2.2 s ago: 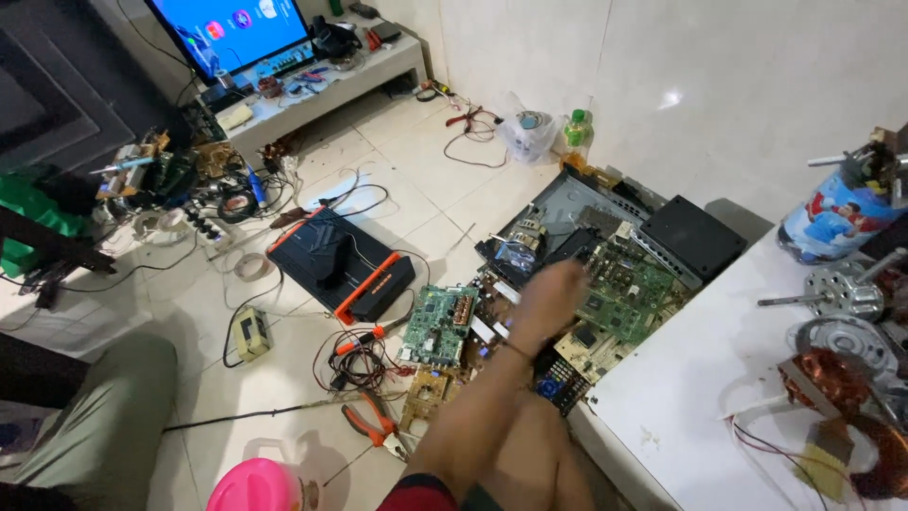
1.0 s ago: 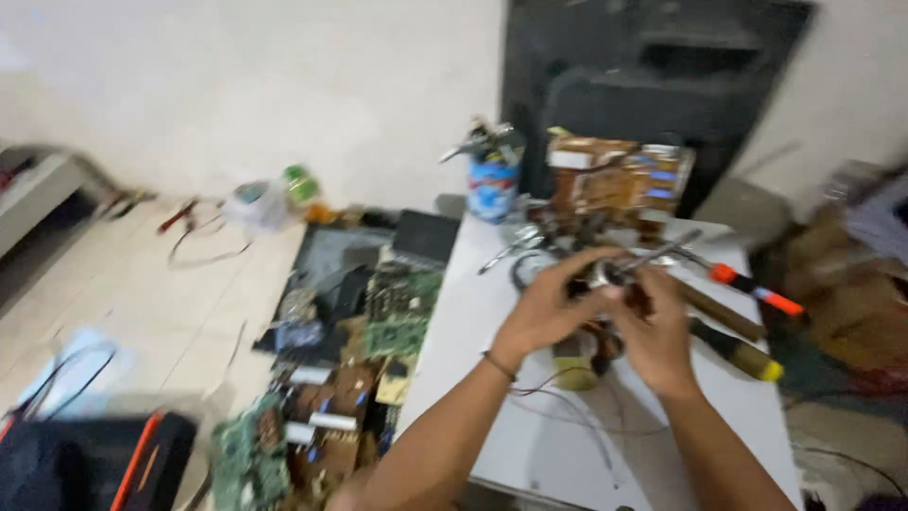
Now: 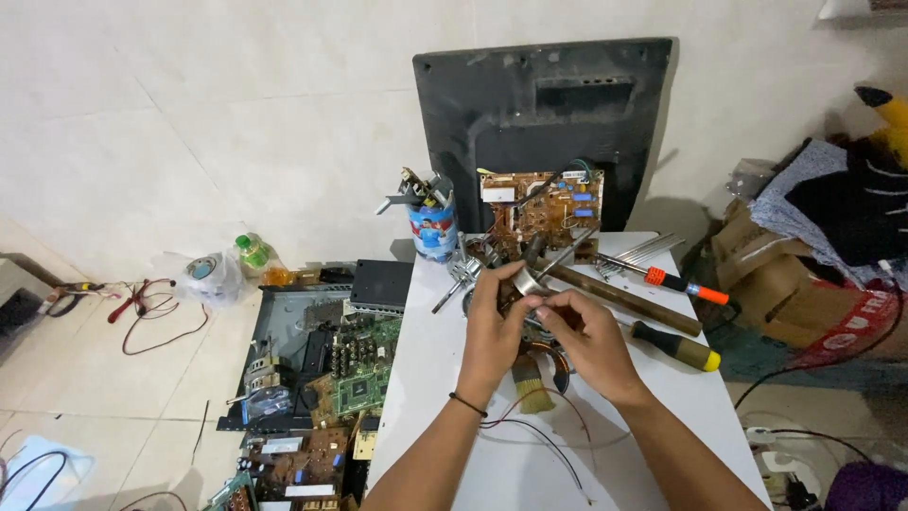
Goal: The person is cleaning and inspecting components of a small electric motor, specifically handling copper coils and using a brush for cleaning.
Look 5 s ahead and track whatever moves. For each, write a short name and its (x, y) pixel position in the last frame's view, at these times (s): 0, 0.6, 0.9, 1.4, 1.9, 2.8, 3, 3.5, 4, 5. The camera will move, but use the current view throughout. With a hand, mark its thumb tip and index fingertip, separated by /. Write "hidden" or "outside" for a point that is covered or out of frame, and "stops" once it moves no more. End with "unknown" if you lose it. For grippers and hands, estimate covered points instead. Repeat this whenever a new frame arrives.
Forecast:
metal motor rotor with shaft: (531, 280) (501, 270) (506, 273) (520, 285) (517, 288) (523, 316) (511, 296) (516, 300) (520, 302) (522, 309)
left hand: (538, 294)/(523, 261) (507, 273)/(491, 246) (507, 279)/(499, 255) (498, 279)/(518, 266) (504, 277)/(519, 266) (508, 293)/(520, 288) (489, 278)/(511, 280) (491, 288)/(516, 283) (502, 290)/(513, 285) (503, 291)/(518, 294)
right hand: (541, 309)/(538, 309) (562, 302)/(549, 302) (559, 305)/(546, 307) (555, 312)/(542, 317) (552, 309)/(544, 316) (541, 319)/(534, 325) (547, 313)/(540, 323) (549, 317)/(546, 331) (549, 319)/(547, 327) (547, 320)/(536, 330)

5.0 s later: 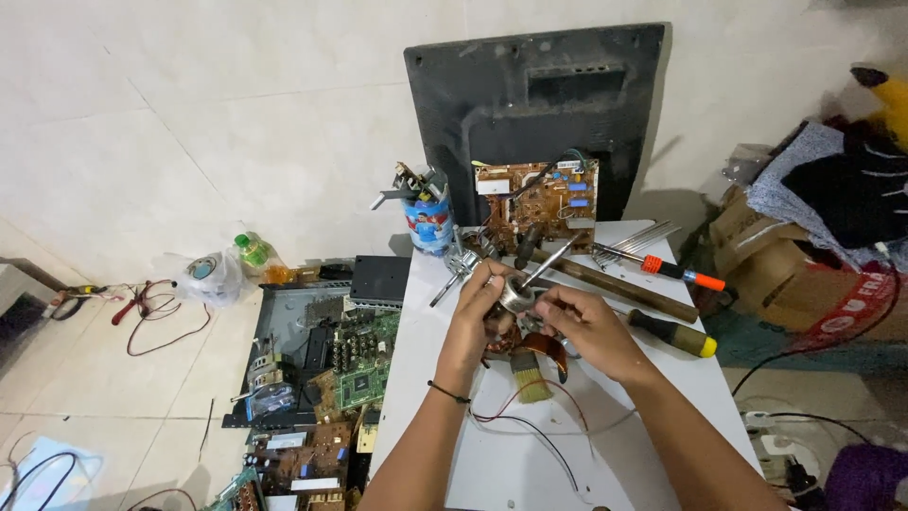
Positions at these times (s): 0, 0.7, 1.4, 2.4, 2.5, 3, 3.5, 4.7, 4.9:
metal motor rotor with shaft: (518, 295) (528, 308) (538, 318) (571, 346) (574, 351) (576, 348) (576, 350) (555, 301) (552, 302)
curled black and orange sandpaper strip: (553, 352) (561, 341) (577, 341) hidden hidden hidden hidden (572, 334) (567, 334)
left hand: (498, 278)/(513, 281) (514, 290)/(524, 283) (530, 299)/(535, 297) (567, 333)/(566, 323) (573, 341)/(567, 328) (574, 336)/(583, 340) (575, 336)/(581, 343) (547, 297)/(557, 289) (542, 294)/(553, 285)
right hand: (542, 305)/(532, 316) (550, 304)/(544, 299) (580, 308)/(584, 311) (575, 290)/(564, 297) (576, 286)/(564, 298) (566, 289)/(579, 303) (566, 289)/(569, 297) (561, 322)/(558, 319) (554, 321)/(553, 325)

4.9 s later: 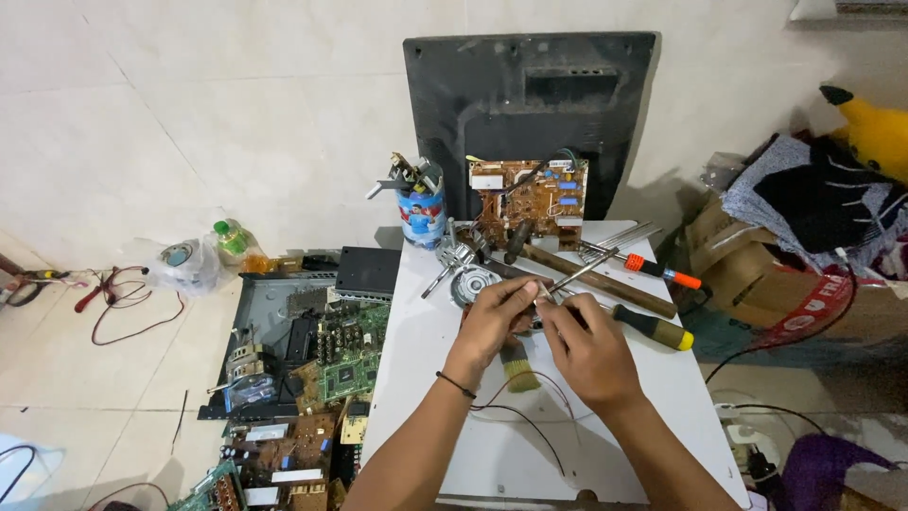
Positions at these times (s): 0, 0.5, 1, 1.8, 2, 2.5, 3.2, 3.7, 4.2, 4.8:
metal motor rotor with shaft: (542, 294) (539, 297) (541, 296) (541, 294) (522, 278) (528, 287) (527, 274) (517, 272) (522, 278) (523, 278)
curled black and orange sandpaper strip: (559, 325) (569, 337) (567, 339) (567, 345) (574, 335) (571, 343) (563, 321) (561, 304) (565, 303) (566, 298)
left hand: (532, 287)/(542, 278) (532, 289)/(543, 282) (532, 291)/(547, 285) (538, 299)/(548, 278) (517, 274)/(525, 261) (528, 269)/(532, 262) (505, 264)/(521, 265) (504, 256)/(513, 264) (519, 256)/(516, 268) (520, 269)/(526, 281)
right hand: (545, 313)/(544, 316) (549, 317)/(544, 316) (549, 314)/(543, 314) (556, 314)/(548, 312) (555, 313)/(556, 305) (556, 303)/(544, 301) (532, 283)/(527, 271) (543, 290)/(540, 264) (559, 274)/(540, 254) (536, 292)/(537, 268)

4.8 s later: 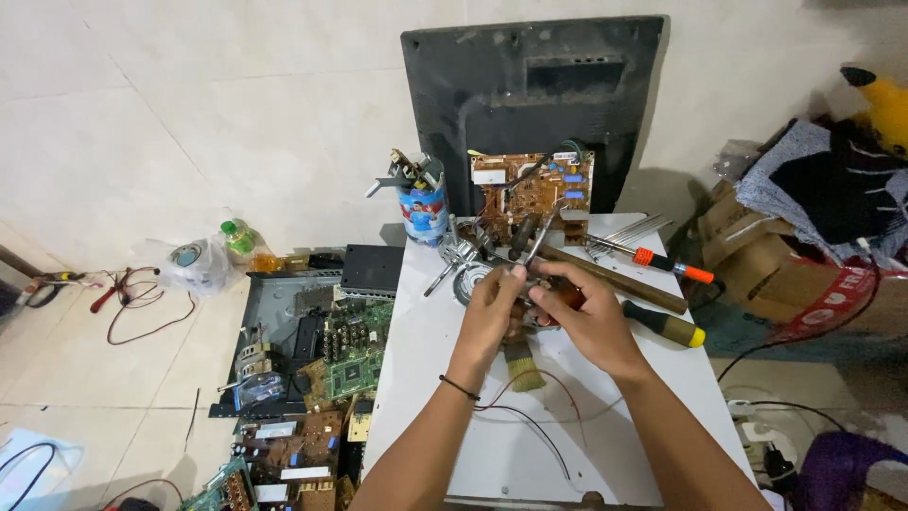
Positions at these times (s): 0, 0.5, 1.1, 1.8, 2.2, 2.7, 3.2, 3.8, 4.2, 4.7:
metal motor rotor with shaft: (522, 278) (510, 274) (495, 267) (485, 262) (488, 262) (473, 265) (466, 267) (490, 267) (457, 261) (449, 264)
curled black and orange sandpaper strip: (566, 298) (567, 299) (567, 300) (570, 316) (579, 317) (585, 308) (598, 279) (610, 272) (660, 265) (669, 269)
left hand: (518, 269)/(526, 281) (512, 262)/(517, 264) (497, 255)/(507, 263) (471, 247)/(494, 265) (467, 251)/(499, 252) (451, 246)/(485, 255) (489, 255)/(476, 259) (489, 253)/(499, 248) (462, 246)/(475, 250) (462, 248)/(466, 256)
right hand: (535, 293)/(536, 267) (532, 308)/(542, 263) (543, 302)/(555, 259) (547, 299)/(536, 285) (548, 297)/(551, 281) (579, 278)/(554, 268) (570, 276)/(571, 265) (571, 273)/(581, 256) (627, 246)/(646, 236) (640, 244)/(661, 241)

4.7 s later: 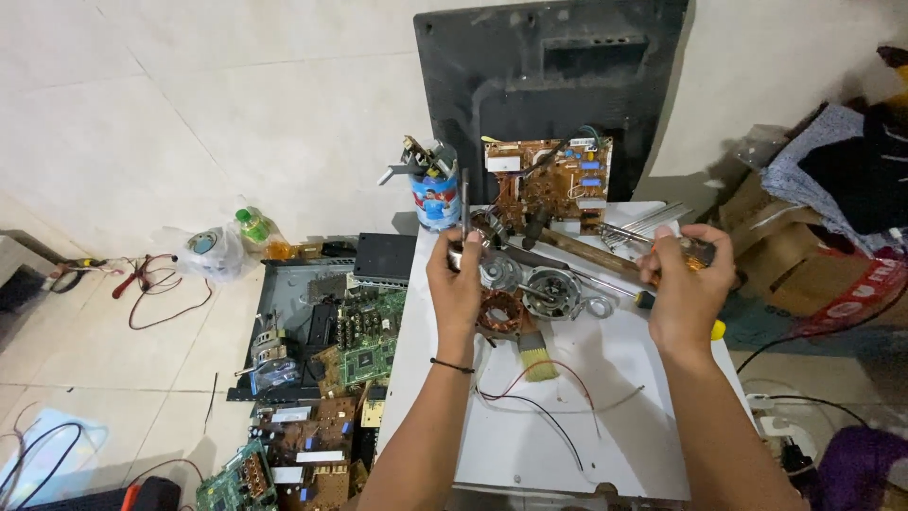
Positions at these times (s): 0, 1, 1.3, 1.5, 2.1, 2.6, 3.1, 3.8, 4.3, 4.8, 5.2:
metal motor rotor with shaft: (463, 250) (441, 247) (450, 246) (449, 249) (461, 249) (500, 264) (496, 259) (555, 288) (550, 292) (550, 306) (550, 306)
copper coil stator with wires: (499, 312) (499, 312) (499, 312) (499, 312) (499, 312) (499, 312) (499, 312) hidden hidden (507, 326) (498, 398)
curled black and orange sandpaper strip: (694, 255) (731, 252) (602, 295) (604, 323) (597, 317) (628, 344) stops
left hand: (476, 233)/(480, 242) (450, 231)/(446, 235) (453, 229)/(460, 242) (451, 228)/(461, 244) (469, 229)/(478, 248) (518, 252)/(517, 259) (510, 245)/(512, 249) (557, 302)/(562, 274) (554, 309)/(551, 275) (520, 344)/(490, 293) (521, 410)/(493, 362)
right hand: (662, 230)/(684, 227) (703, 227)/(729, 227) (601, 289)/(586, 284) (584, 317)/(590, 332) (584, 316)/(590, 315) (536, 293)/(540, 255) (582, 260)/(577, 270) (675, 230)/(668, 229) (614, 246)/(603, 245) (603, 288)/(590, 285) (583, 436)/(584, 435)

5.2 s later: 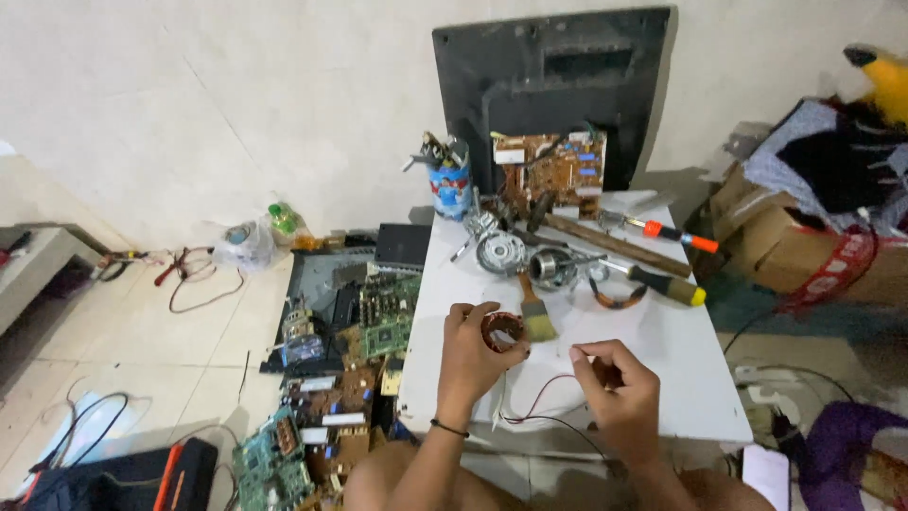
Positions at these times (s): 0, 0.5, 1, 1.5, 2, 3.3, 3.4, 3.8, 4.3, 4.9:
copper coil stator with wires: (502, 332) (515, 366) (511, 360) stops
left hand: (522, 348)/(498, 309) (557, 397)/(534, 347) (513, 391)/(516, 379) (508, 383)/(491, 356) (523, 410)/(529, 415) (493, 384)/(494, 379) (489, 369)/(484, 358) (502, 361)/(501, 357) (513, 366)/(509, 364) (477, 289)/(479, 295)
right hand: (573, 361)/(574, 361) (570, 378)/(569, 374) (557, 394)/(553, 382) (572, 383)/(572, 377) (559, 427)/(556, 414) (550, 421)/(553, 413) (540, 418)/(545, 410) (524, 401)/(530, 404) (513, 394)/(527, 392) (519, 388)/(527, 370)

